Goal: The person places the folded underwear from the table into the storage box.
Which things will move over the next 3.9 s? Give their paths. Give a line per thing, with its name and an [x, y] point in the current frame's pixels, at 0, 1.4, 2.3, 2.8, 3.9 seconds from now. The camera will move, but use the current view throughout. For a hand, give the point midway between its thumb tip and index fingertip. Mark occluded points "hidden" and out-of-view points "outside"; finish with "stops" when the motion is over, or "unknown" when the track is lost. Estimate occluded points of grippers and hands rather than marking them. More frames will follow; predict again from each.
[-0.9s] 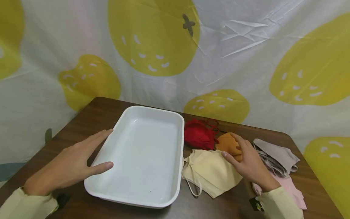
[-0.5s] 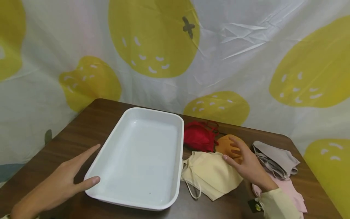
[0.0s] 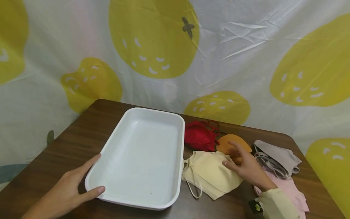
folded cream bra: [213, 173] [213, 173] [220, 160] [218, 145] [186, 126]
right hand: [224, 149] [214, 159] [221, 145] [219, 130] [189, 114]

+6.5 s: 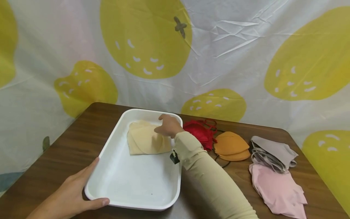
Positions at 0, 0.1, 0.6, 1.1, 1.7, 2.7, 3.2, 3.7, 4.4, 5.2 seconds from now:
right hand: [161, 124] [161, 123] [166, 117] [181, 113] [201, 112] [248, 122] [270, 130] [281, 140] [275, 145] [271, 144]

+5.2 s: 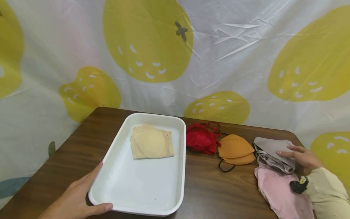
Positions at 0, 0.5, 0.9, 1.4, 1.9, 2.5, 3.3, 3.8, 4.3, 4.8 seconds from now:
folded gray bra: [275, 154] [276, 151] [275, 148] [273, 145] [257, 140] [241, 135] [210, 135] [193, 139] [175, 144] [163, 149]

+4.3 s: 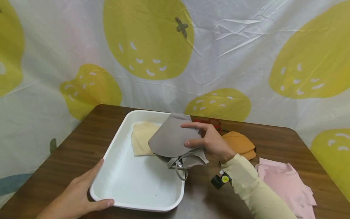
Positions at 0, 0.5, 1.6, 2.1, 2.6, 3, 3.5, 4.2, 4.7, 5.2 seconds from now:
folded gray bra: [176, 141] [163, 146] [146, 176] stops
red satin bra: [211, 124] [211, 124] [211, 124] [211, 124] [211, 124] [211, 124] [211, 124] [211, 124] [200, 134] [199, 134]
right hand: [184, 133] [171, 137] [155, 166] [159, 164] [175, 142] [190, 127] [199, 122] [205, 124] [206, 127] [205, 130]

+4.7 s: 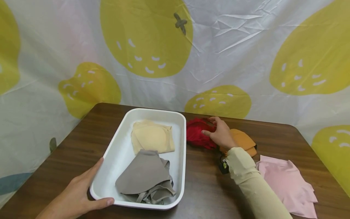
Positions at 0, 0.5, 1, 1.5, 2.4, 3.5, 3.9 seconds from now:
red satin bra: [199, 133] [199, 133] [199, 133] [201, 133] [204, 127] [205, 114] [193, 117]
right hand: [206, 124] [205, 128] [204, 129] [202, 127] [204, 119] [200, 107] [189, 109]

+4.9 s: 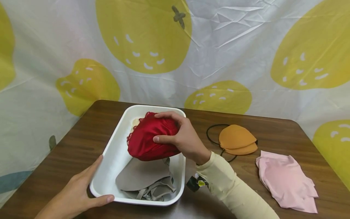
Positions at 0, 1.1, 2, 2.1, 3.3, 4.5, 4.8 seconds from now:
red satin bra: [153, 138] [140, 172] stops
right hand: [158, 126] [152, 161] [164, 154] [166, 152] [227, 122] [238, 130] [235, 130]

